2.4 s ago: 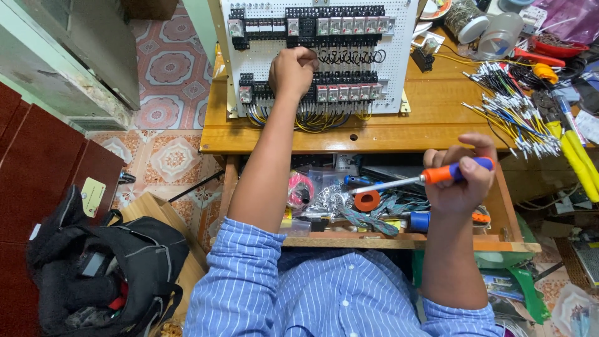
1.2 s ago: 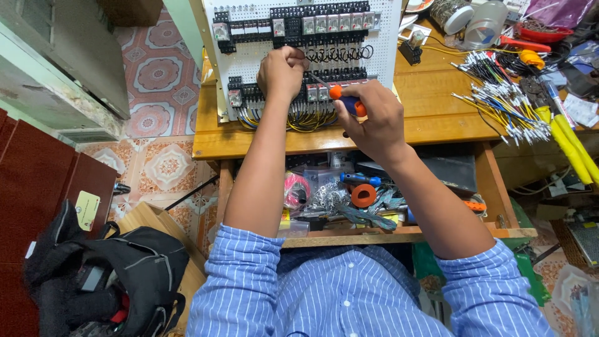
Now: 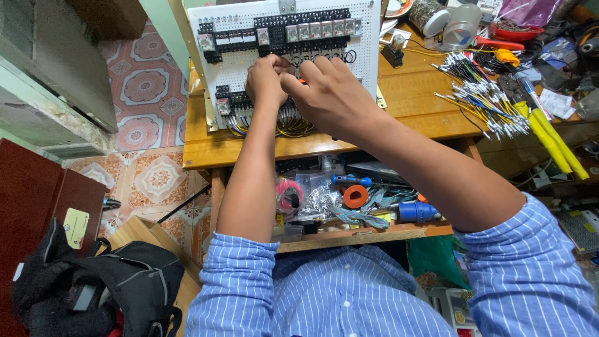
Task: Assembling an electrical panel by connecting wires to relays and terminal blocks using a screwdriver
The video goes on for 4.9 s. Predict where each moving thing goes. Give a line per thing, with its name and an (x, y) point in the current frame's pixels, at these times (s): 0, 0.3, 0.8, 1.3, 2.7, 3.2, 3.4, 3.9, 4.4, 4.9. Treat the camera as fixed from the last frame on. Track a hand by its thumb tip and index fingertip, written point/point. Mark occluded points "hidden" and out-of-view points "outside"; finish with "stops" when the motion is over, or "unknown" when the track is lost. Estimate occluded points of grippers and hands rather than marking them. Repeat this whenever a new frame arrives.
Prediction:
orange and blue screwdriver: (301, 81) (303, 78) (303, 82) (300, 87) (373, 110) (376, 122) (377, 122) stops
left hand: (279, 76)/(291, 70) (284, 72)/(291, 70) (287, 72)/(290, 70) (282, 75)/(290, 71) (289, 72)/(289, 66) stops
right hand: (303, 87)/(295, 82) (297, 92)/(303, 87) (293, 97)/(304, 90) (298, 96)/(299, 92) (398, 104)/(404, 100) (404, 115)/(412, 107) stops

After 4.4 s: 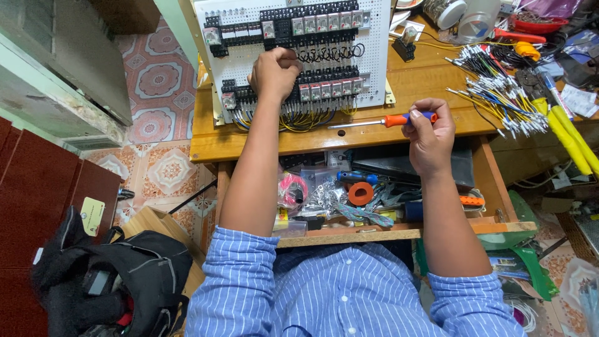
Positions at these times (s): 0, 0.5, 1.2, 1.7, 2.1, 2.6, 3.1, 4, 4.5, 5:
orange and blue screwdriver: (385, 122) (385, 122) (385, 123) (384, 124) (384, 119) (364, 92) (322, 88) (302, 88) (306, 84) (309, 79)
left hand: (298, 66)/(298, 58) (299, 66)/(299, 60) (299, 63)/(300, 60) (294, 67)/(298, 60) (300, 66)/(299, 60) (297, 64)/(300, 61) (294, 65)/(300, 62) (296, 64)/(300, 61) (291, 66)/(299, 60) (286, 69)/(299, 61)
right hand: (414, 111)/(419, 105) (415, 112)/(419, 106) (414, 112)/(419, 108) (413, 114)/(419, 110) (416, 112)/(420, 109) (391, 92)/(396, 92) (329, 94)/(328, 98) (303, 88)/(302, 62) (295, 96)/(305, 74) (315, 96)/(289, 65)

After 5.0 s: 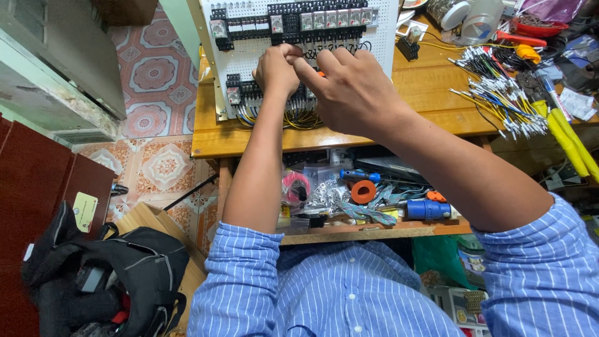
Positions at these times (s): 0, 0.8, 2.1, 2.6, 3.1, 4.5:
orange and blue screwdriver: (320, 75) (312, 95) (436, 85) (432, 87) (430, 89) (426, 90)
left hand: (292, 65)/(305, 57) (298, 63)/(305, 59) (306, 63)/(293, 63) (305, 63)/(291, 63) (302, 64)/(294, 64) (301, 63)/(296, 63)
right hand: (325, 92)/(301, 60) (301, 89)/(314, 87) (470, 81)/(455, 89) (468, 81)/(453, 89) (466, 82)/(451, 90) (465, 81)/(448, 88)

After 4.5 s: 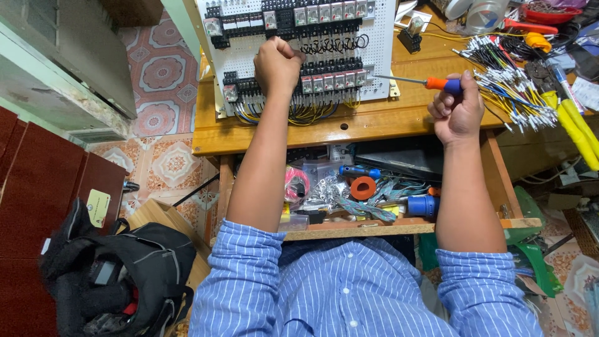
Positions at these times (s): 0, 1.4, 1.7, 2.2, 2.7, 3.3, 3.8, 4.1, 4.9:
orange and blue screwdriver: (427, 82) (425, 83) (426, 83) (426, 83) (424, 84) (429, 89) (445, 120) (502, 46) (443, 73)
left hand: (299, 57)/(293, 58) (301, 56)/(298, 51) (301, 49)/(302, 51) (295, 54)/(300, 53) (304, 43)/(302, 53) (294, 49)/(297, 50) (372, 116)/(366, 115) (350, 118)/(349, 122) (357, 127)/(351, 128)
right hand: (467, 72)/(450, 80) (466, 71)/(450, 80) (467, 71)/(451, 80) (468, 71)/(451, 81) (465, 71)/(449, 81) (474, 71)/(455, 81) (447, 67)/(442, 80) (483, 44)/(489, 47) (522, 42)/(519, 31)

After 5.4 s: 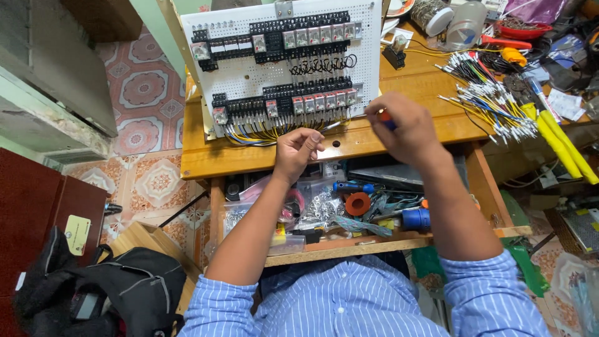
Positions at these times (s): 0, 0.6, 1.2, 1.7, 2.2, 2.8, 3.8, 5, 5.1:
orange and blue screwdriver: (385, 118) (353, 147) (373, 138) (364, 141) (356, 145) (360, 144) stops
short black jumper wire: (344, 122) (331, 144) (336, 138) (329, 133) (336, 143) (337, 143) (339, 148) (335, 144) (334, 144)
left hand: (319, 132)/(323, 138) (319, 140)/(324, 139) (330, 151)/(329, 146) (332, 141)/(330, 129) (336, 144)/(333, 146) (334, 143)/(338, 144) (336, 144)/(340, 143) (333, 142)/(330, 139) (332, 143)/(331, 142)
right hand: (374, 116)/(368, 116) (350, 139)/(347, 141) (356, 127)/(355, 127) (335, 145)/(335, 145) (340, 139)/(342, 139) (344, 137)/(344, 142) (347, 138)/(349, 143) (342, 146)/(342, 147) (342, 146)/(342, 146)

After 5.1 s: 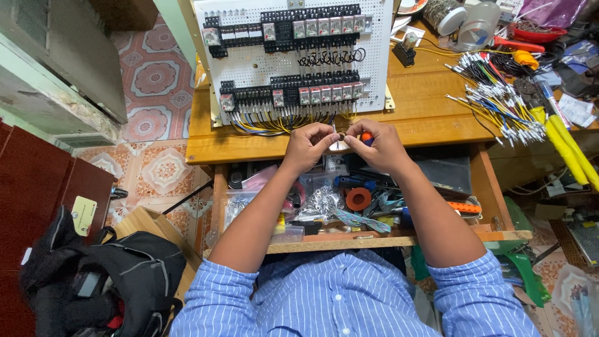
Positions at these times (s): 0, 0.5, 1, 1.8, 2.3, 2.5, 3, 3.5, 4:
orange and blue screwdriver: (366, 138) (367, 138) (363, 139) (362, 140) (362, 140) (360, 140) (358, 127) (307, 47) (296, 50)
short black jumper wire: (340, 137) (300, 84) (287, 65) (292, 65) stops
left hand: (338, 135)/(336, 134) (300, 77)/(304, 85) (286, 66)/(283, 65) (292, 67)/(289, 65) (292, 63)/(291, 63) (291, 67)/(292, 65) stops
right hand: (347, 139)/(347, 139) (348, 140)/(349, 140) (345, 141)/(349, 144) (345, 142)/(349, 146) (345, 142)/(349, 145) (344, 141)/(345, 139) (341, 133)/(340, 117) (308, 40)/(313, 35) (287, 47)/(293, 43)

